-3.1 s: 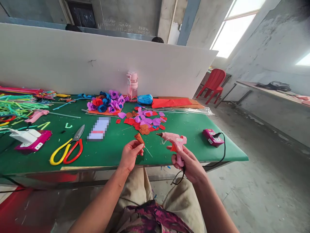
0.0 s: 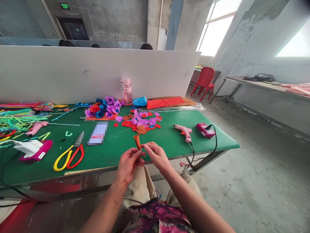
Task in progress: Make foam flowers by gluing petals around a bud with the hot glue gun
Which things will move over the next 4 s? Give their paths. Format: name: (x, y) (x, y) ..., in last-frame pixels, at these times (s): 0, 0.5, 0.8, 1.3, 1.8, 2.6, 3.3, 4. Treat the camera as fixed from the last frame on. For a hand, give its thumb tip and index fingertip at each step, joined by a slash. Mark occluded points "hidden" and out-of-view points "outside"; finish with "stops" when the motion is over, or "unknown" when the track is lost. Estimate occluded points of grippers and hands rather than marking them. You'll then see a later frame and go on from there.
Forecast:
brown flower bud: (138, 142) (140, 142) (134, 144) (140, 159) (139, 168) (148, 173) (138, 106) (138, 110)
left hand: (143, 151)/(141, 151) (143, 150)/(141, 151) (140, 153)/(137, 153) (146, 170)/(143, 170) (146, 179)/(143, 178) (148, 183)/(146, 184) (140, 111)/(139, 113) (138, 114)/(137, 116)
right hand: (145, 145)/(140, 149) (148, 150)/(142, 150) (156, 151)/(149, 154) (151, 166)/(146, 163) (161, 172)/(159, 175) (149, 183)/(148, 181) (146, 112)/(146, 115) (143, 111)/(144, 114)

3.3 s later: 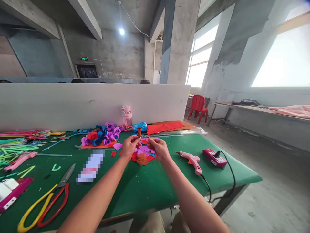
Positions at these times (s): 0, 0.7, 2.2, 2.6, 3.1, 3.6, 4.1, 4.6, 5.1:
brown flower bud: (139, 132) (140, 136) (142, 139) (137, 137) (141, 138) (142, 139) stops
right hand: (148, 138)/(148, 141) (145, 137)/(146, 141) (142, 142)/(140, 139) (145, 138)/(145, 139) (143, 141)/(141, 140) stops

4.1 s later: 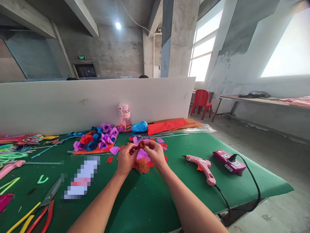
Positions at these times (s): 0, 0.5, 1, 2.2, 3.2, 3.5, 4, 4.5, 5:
brown flower bud: (142, 144) (141, 146) (140, 145) (141, 148) (141, 149) (140, 150) (140, 151) (142, 149) (143, 149)

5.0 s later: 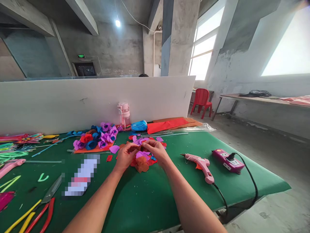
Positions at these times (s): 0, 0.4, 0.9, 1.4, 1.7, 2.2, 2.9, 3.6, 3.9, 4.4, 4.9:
brown flower bud: (142, 148) (142, 148) (138, 145) (138, 145) (138, 144) (139, 147) (139, 145) (138, 147) (139, 146) (134, 145) (134, 148)
right hand: (142, 142)/(142, 147) (143, 142)/(143, 147) (146, 139)/(142, 144) (142, 144)/(143, 146) (143, 145)/(144, 147) (144, 143)/(144, 147) (141, 146)/(143, 148) (136, 153)/(138, 147) (138, 149)/(139, 144) (137, 148)/(140, 147) (140, 147)/(142, 147)

